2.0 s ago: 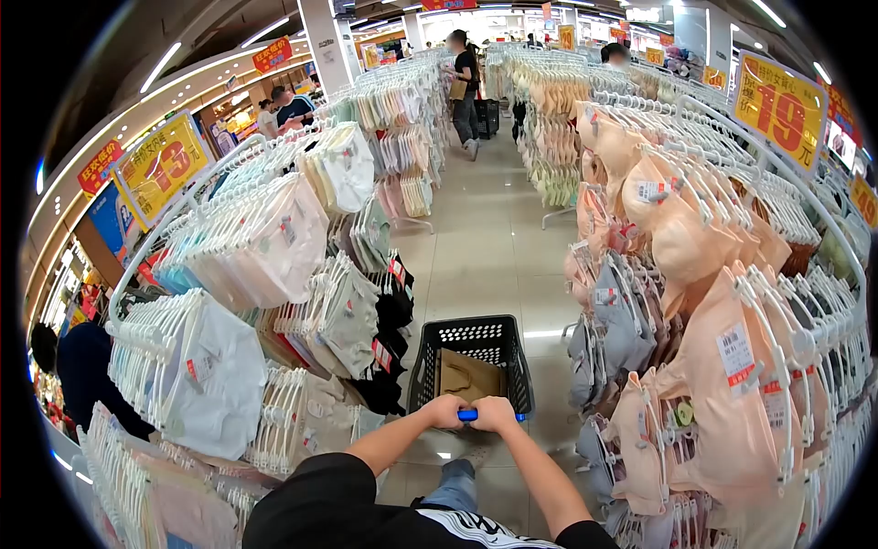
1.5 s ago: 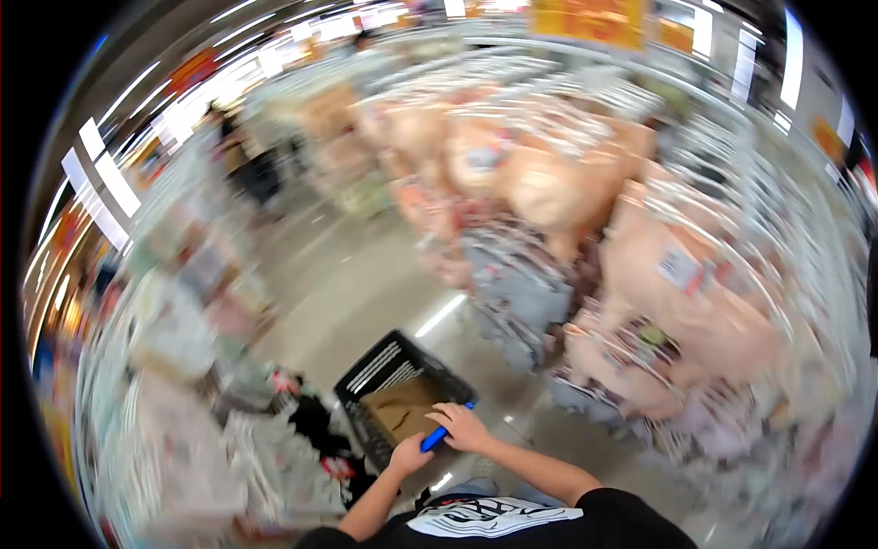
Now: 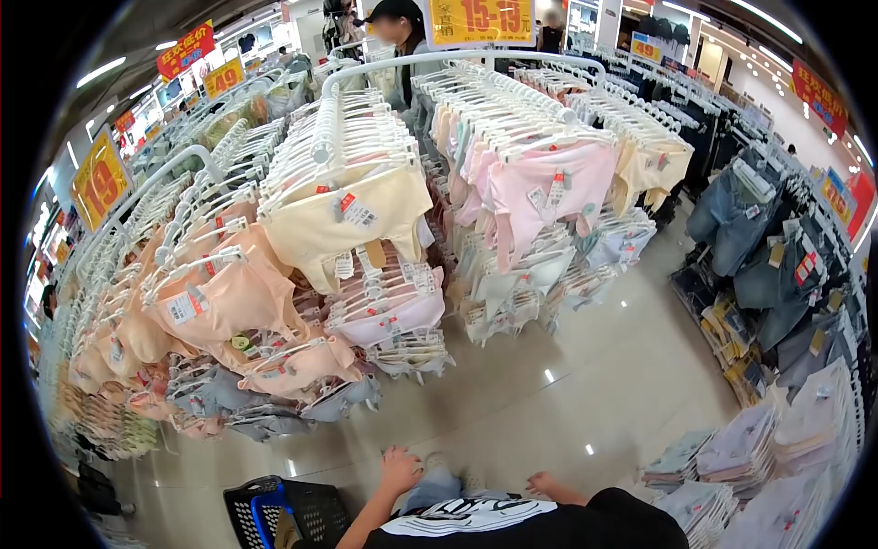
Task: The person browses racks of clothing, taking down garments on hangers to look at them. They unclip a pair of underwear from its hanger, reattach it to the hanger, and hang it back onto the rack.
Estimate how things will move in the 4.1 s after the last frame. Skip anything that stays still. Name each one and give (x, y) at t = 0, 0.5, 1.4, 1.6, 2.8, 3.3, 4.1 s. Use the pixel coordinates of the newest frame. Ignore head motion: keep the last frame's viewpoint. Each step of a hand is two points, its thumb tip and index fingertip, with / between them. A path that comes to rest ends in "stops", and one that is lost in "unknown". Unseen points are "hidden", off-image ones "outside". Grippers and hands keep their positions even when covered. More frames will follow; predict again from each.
cream bra top on white hanger: (348, 217) (348, 217) (362, 190) (457, 215) (700, 361) (713, 375) (677, 425)
left hand: (420, 472)/(418, 462) (387, 432)/(385, 424) (374, 388)/(375, 386) (421, 375)/(422, 375) (709, 326)/(708, 328) (739, 356)/(739, 360) (716, 407)/(715, 413)
right hand: (527, 478)/(526, 482) (479, 367)/(473, 365) (467, 155)/(465, 158) (555, 206)/(552, 207) (720, 386)/(730, 393) (715, 386)/(714, 397) (663, 452)/(660, 455)

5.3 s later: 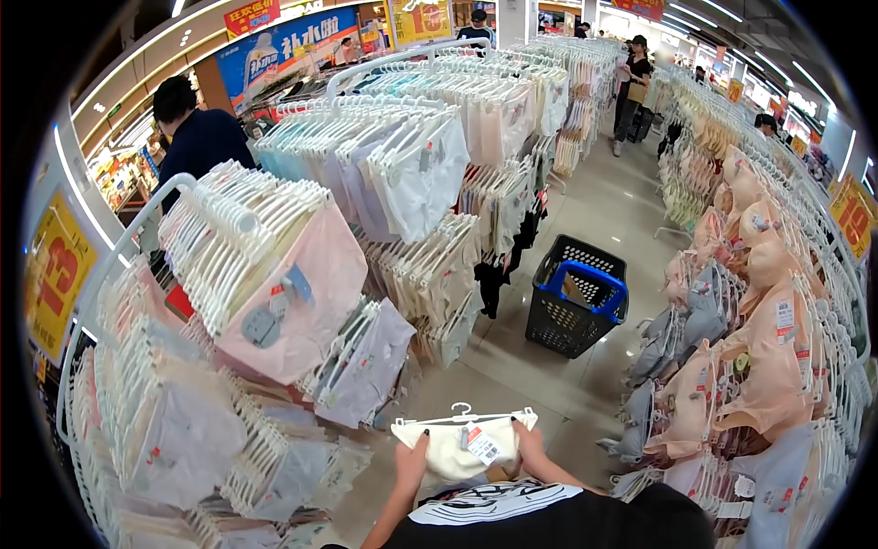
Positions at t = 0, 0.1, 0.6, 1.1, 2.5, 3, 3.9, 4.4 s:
cream bra top on white hanger: (464, 445) (454, 425) (464, 400) (515, 467) (539, 490) (522, 473) (548, 369) (565, 379)
left hand: (423, 436)/(424, 434) (411, 415)/(412, 410) (420, 376)/(423, 373) (488, 437)/(489, 438) (482, 457)/(485, 448) (483, 451)/(482, 433) (519, 334)/(517, 328) (544, 335)/(547, 335)
right hand: (514, 423)/(509, 424) (503, 404)/(500, 404) (515, 390)/(513, 390) (565, 476)/(563, 472) (618, 512)/(620, 504) (565, 499)/(609, 480) (584, 380)/(616, 360) (607, 397)/(634, 391)

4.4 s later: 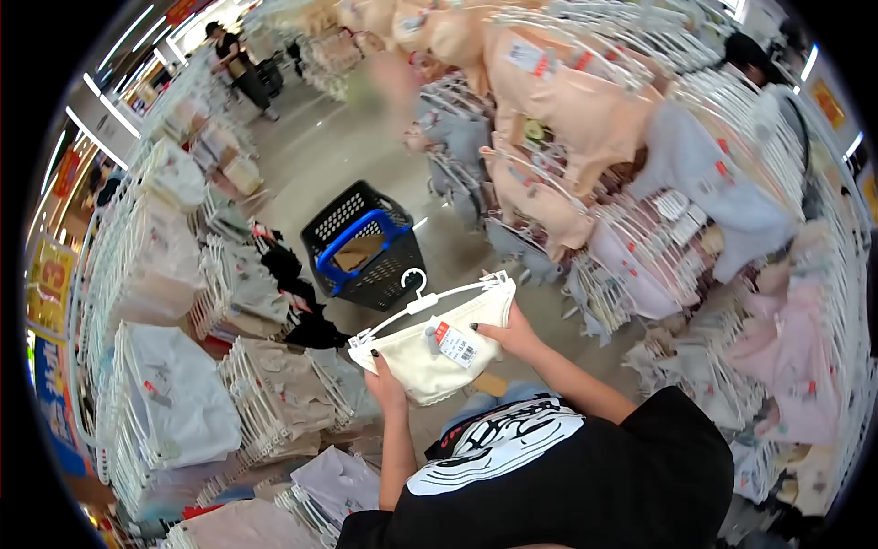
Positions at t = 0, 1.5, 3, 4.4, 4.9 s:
cream bra top on white hanger: (436, 347) (684, 303) (706, 191) stops
left hand: (377, 355)/(379, 346) (664, 221)/(663, 218) (644, 279)/(641, 278) (679, 448)/(675, 451) (694, 465)/(693, 471)
right hand: (479, 326)/(489, 285) (736, 362)/(742, 352) (667, 353)/(667, 349) (668, 517)/(666, 511) (730, 510)/(733, 504)

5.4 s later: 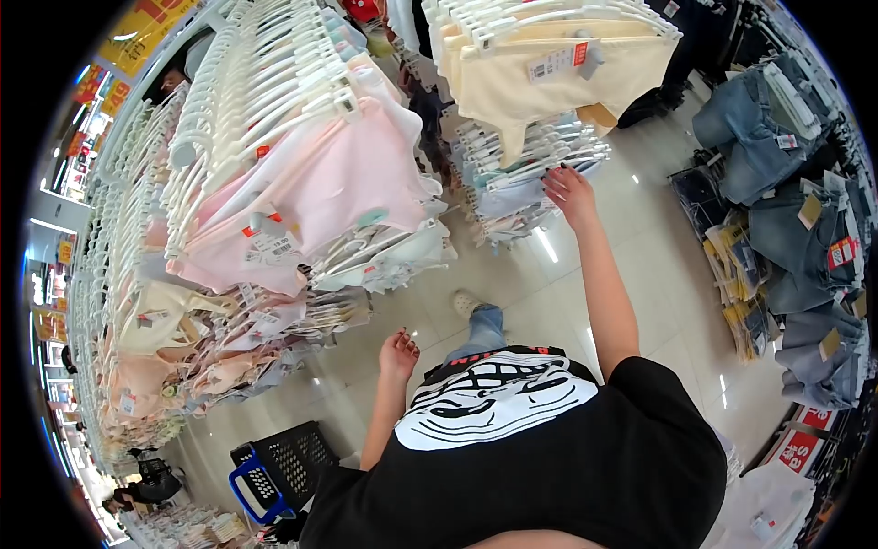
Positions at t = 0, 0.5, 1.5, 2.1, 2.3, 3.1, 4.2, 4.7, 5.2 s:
light blue bra top on white hanger: (532, 191) (534, 192) (514, 306) (518, 301) (534, 302) (532, 281) (579, 314) (576, 315) (564, 308)
left hand: (398, 333)/(402, 329) (421, 332)/(428, 328) (463, 284)/(473, 273) (428, 274)/(442, 269) (430, 270)/(438, 260) (433, 270)/(440, 261) (560, 401)/(594, 396) (560, 350)/(563, 309) (551, 348)/(560, 306)
right hand: (563, 171)/(562, 166) (566, 170)/(572, 159) (634, 283)/(618, 284) (607, 281)/(605, 274) (628, 281)/(628, 272) (628, 289)/(626, 271) (626, 259)/(602, 242) (605, 252)/(576, 246) (600, 267)/(566, 271)

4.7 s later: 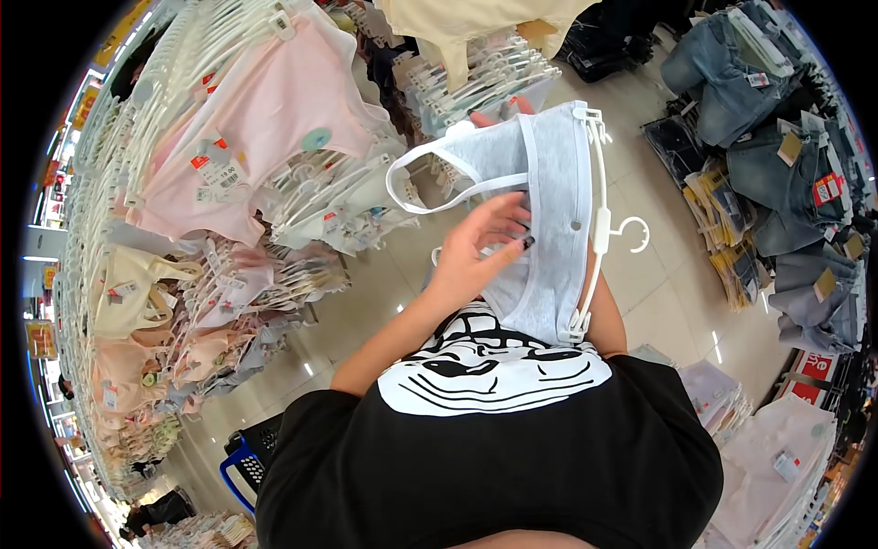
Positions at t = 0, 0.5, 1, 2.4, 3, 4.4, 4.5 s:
light blue bra top on white hanger: (538, 213) (525, 206) (495, 213) (504, 211) (479, 196) (471, 225) (472, 226)
left hand: (522, 244)/(519, 199) (508, 237)/(515, 195) (483, 215)/(489, 196) (512, 229)/(507, 201) (497, 216)/(495, 201) (466, 224)/(470, 213) (470, 227)/(476, 217)
right hand: (559, 141)/(523, 134) (557, 160)/(519, 165) (512, 190)/(486, 158) (529, 162)/(518, 183) (520, 221)/(515, 187) (504, 243)/(491, 219) (507, 242)/(495, 220)

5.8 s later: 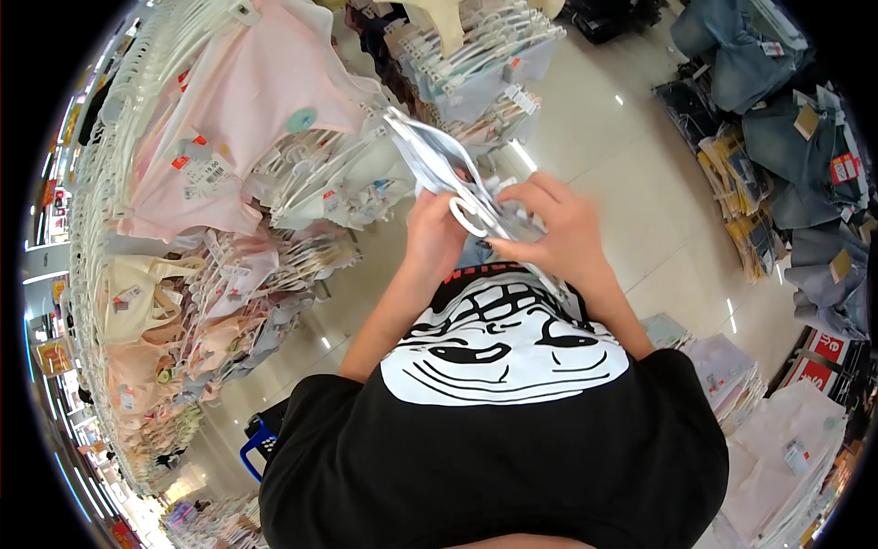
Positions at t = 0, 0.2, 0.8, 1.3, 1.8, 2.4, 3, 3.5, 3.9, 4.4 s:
light blue bra top on white hanger: (469, 196) (478, 192) (546, 165) (504, 96) (517, 87) stops
left hand: (457, 191)/(462, 173) (465, 184)/(471, 170) (448, 193)/(443, 205) (428, 214)/(425, 229) (439, 219)/(437, 233) (482, 219)/(491, 255) (388, 306)/(396, 311) (352, 338)/(358, 341) (357, 346)/(364, 349) (375, 345)/(383, 346)
right hand: (502, 233)/(509, 198) (498, 226)/(506, 206) (558, 108)/(552, 122) (495, 58)/(485, 63) (518, 97)/(517, 93) (468, 218)/(462, 239) (462, 94)/(454, 82) (420, 115)/(441, 75) (391, 320)/(382, 314) (506, 95)/(516, 62)

